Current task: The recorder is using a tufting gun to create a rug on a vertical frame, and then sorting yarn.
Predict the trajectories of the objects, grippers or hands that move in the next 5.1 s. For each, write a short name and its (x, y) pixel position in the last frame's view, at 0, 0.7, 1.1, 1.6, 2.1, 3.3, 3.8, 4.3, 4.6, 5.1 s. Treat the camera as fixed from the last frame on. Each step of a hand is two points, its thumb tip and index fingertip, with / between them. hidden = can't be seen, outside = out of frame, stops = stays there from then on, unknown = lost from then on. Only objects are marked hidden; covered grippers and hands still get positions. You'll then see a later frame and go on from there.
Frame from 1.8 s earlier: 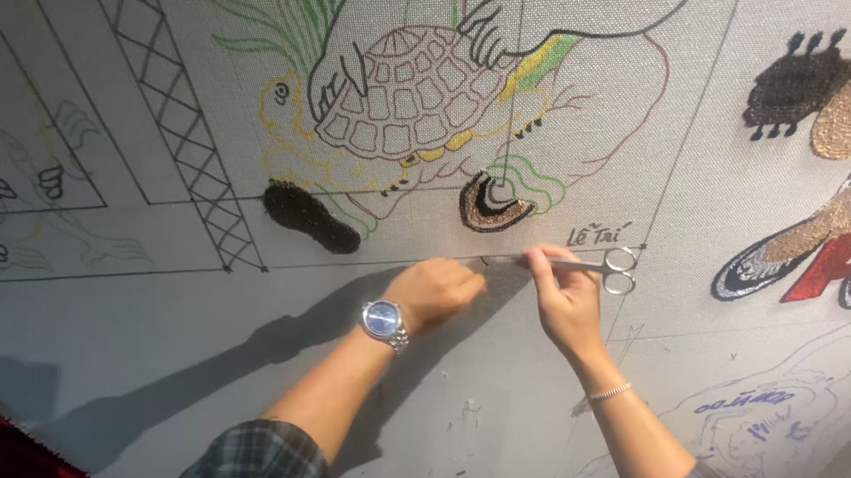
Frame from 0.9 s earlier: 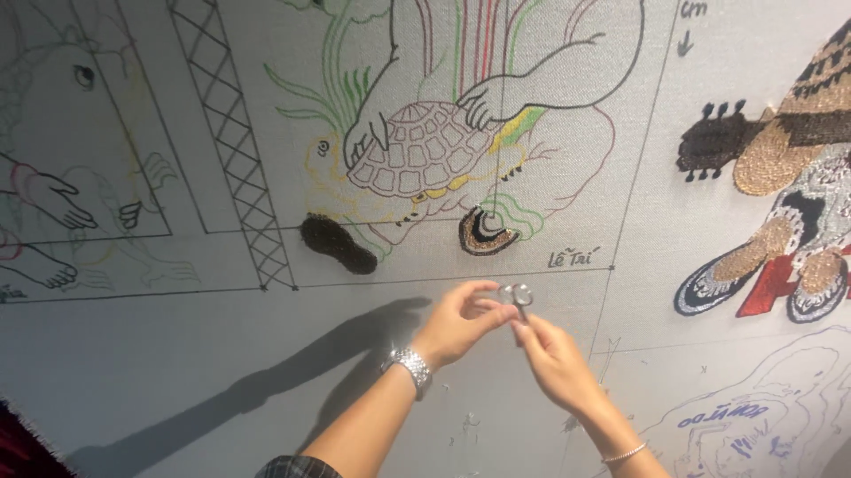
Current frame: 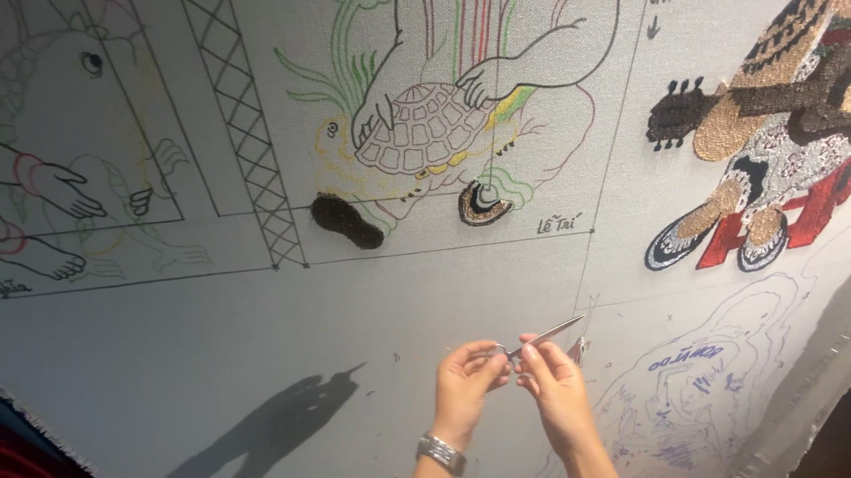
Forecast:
small silver scissors: (535, 343) (500, 355) (507, 363) (507, 438) outside outside hidden hidden hidden hidden
silver and blue tufting gun: hidden hidden hidden hidden outside outside outside outside outside (568, 429)
left hand: (497, 356)/(497, 348) (493, 387)/(498, 377) (492, 395)/(498, 379) (479, 455)/(483, 443) outside outside outside outside (481, 458)/(473, 456) (497, 404)/(501, 424)
right hand: (531, 349)/(521, 338) (505, 363)/(511, 329) (522, 373)/(511, 341) (509, 428)/(508, 419) outside unknown

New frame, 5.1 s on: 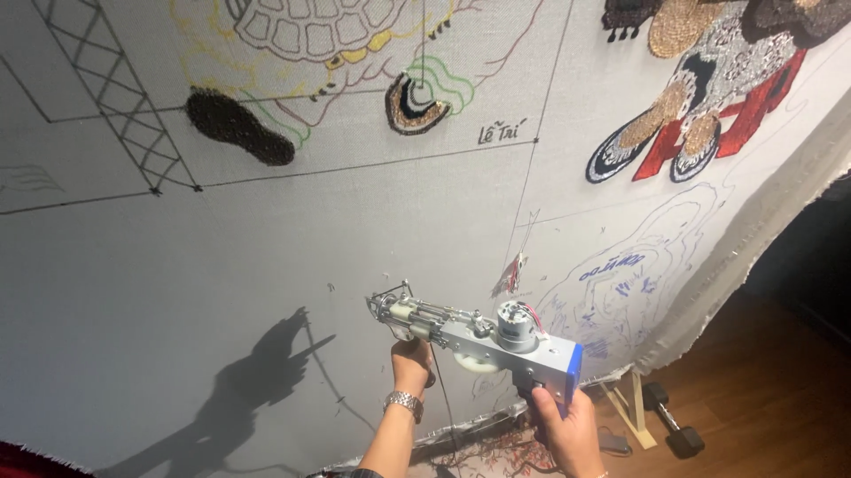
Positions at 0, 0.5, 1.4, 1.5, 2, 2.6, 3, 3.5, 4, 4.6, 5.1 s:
silver and blue tufting gun: (487, 347) (472, 334) (344, 322) (336, 328) (389, 305) (347, 251) (401, 287) (412, 316) (433, 312) (482, 251) (523, 190)
black yarn strand: (441, 388) (426, 417) (340, 370) (336, 367) (533, 145) (310, 336) hidden hidden hidden (375, 298) (417, 264)
left hand: (423, 331)/(428, 349) (408, 334)/(412, 345) (283, 341)/(285, 356) (281, 349)/(283, 361) (328, 318)/(331, 333) (282, 283)/(293, 292) (294, 287)/(305, 297) (297, 314)/(307, 321) (323, 305)/(332, 309) (381, 236)/(387, 239) (440, 182)/(440, 185)
right hand: (537, 389)/(533, 387) (571, 362)/(531, 366) unknown

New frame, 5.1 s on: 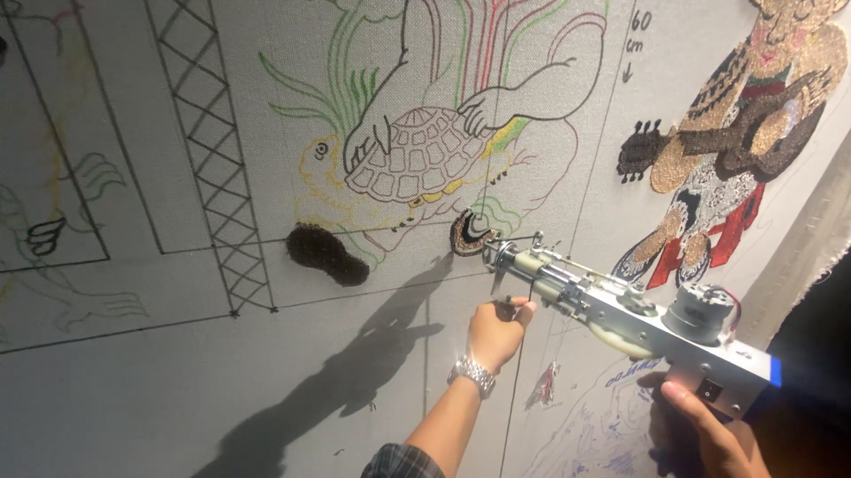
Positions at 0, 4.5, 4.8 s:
silver and blue tufting gun: (632, 325) (615, 285) (613, 281)
left hand: (533, 308)/(527, 307) (543, 284)/(539, 287) (536, 282)/(522, 284)
right hand: (674, 411)/(657, 391) (733, 321)/(680, 260) (737, 318)/(672, 258)

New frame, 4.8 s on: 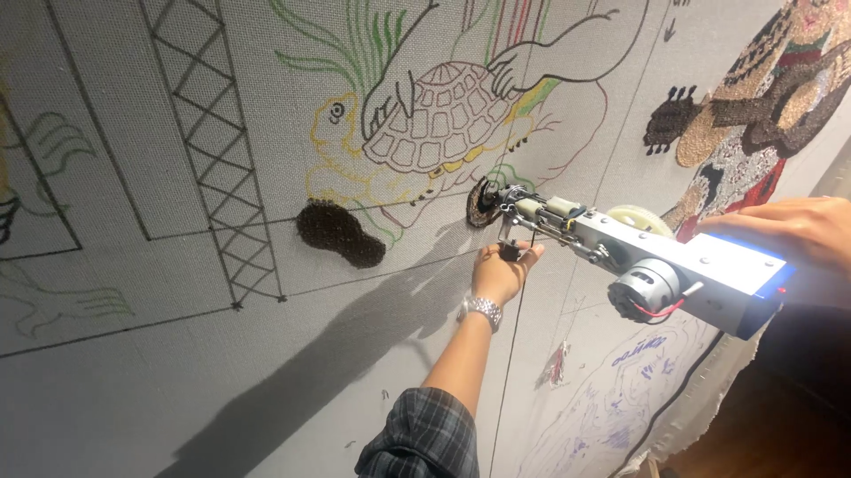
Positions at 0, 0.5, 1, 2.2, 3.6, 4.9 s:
black yarn strand: (509, 358) (510, 357) (508, 356) (496, 360) (494, 349) (489, 346)
left hand: (544, 251)/(528, 253) (537, 244)/(521, 252) (517, 241)/(502, 247) (513, 249)/(501, 248) (501, 251)/(491, 246) (483, 249)/(475, 239)
right hand: (758, 288)/(692, 226) (747, 292)/(707, 235) (738, 304)/(694, 241) (711, 298)/(697, 254) (701, 290)/(691, 251) (665, 312)/(660, 280)

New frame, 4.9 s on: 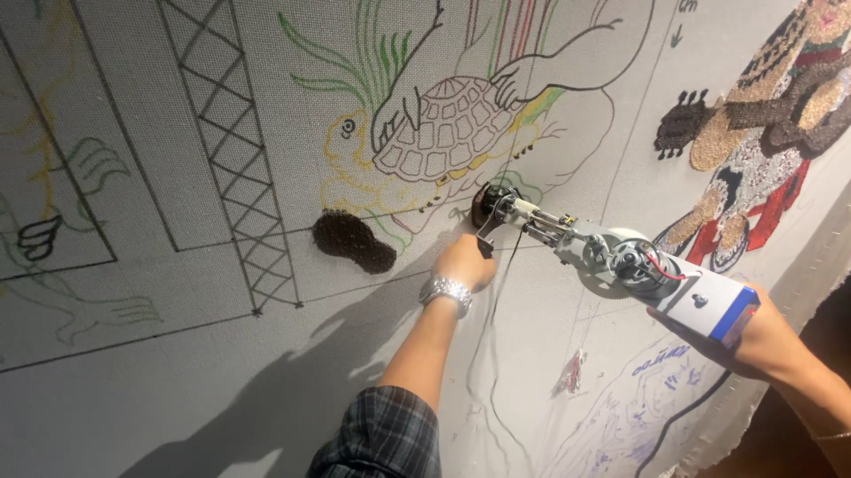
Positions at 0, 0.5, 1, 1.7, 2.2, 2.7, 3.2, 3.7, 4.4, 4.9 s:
black yarn strand: (493, 358) (499, 351) (505, 353) (509, 361) (520, 356) (497, 353) (525, 354) (522, 355) (530, 361) (513, 359)
left hand: (487, 264)/(479, 255) (482, 262)/(474, 252) (480, 264)/(471, 251) (479, 261)/(470, 253) (478, 259)/(469, 250) (476, 258)/(470, 250) (479, 257)/(469, 245) (476, 253)/(468, 244) stops
right hand: (664, 323)/(658, 293) (651, 334)/(650, 304) (642, 332)/(648, 308) (624, 329)/(639, 346) (622, 329)/(645, 353) (621, 327)/(639, 347) (621, 331)/(641, 363) (617, 335)/(627, 351) (612, 328)/(597, 340) (608, 324)/(592, 338)

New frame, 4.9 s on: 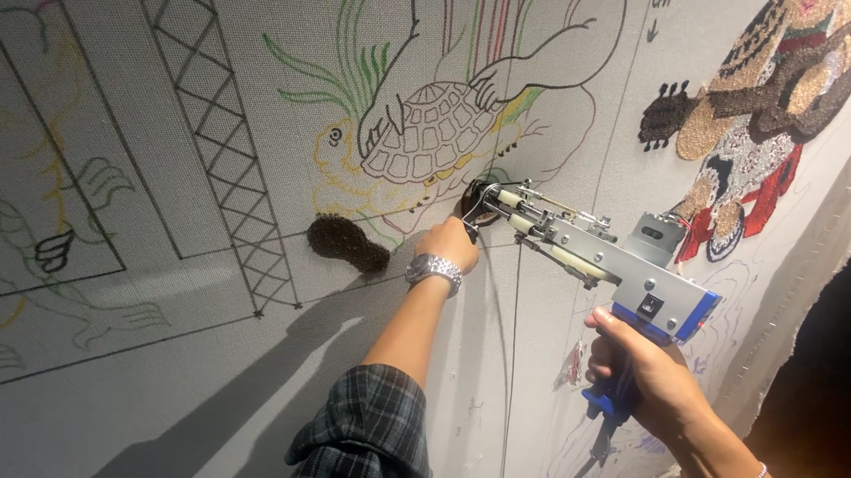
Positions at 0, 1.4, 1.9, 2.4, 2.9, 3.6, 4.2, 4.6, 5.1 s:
silver and blue tufting gun: (600, 258) (610, 276) (647, 331) (489, 335) (455, 365) (467, 373) (460, 375) (458, 373) (464, 377)
black yarn strand: (512, 352) (536, 352) (541, 395) hidden hidden hidden hidden hidden hidden
left hand: (468, 245)/(460, 241) (496, 263)/(484, 264) (549, 320)/(550, 325) (429, 375)/(428, 373) (400, 414)/(393, 412) (414, 411)/(409, 418) (409, 417)/(404, 421) (412, 418)/(413, 424) (416, 416)/(417, 425)
right hand: (600, 311)/(586, 326) (619, 338)/(620, 350) (655, 384)/(639, 371) (587, 311)/(561, 294) (478, 237)/(484, 203) (487, 204)/(487, 194) (488, 204)/(493, 194) (494, 206)/(499, 195) (484, 199)/(488, 195)

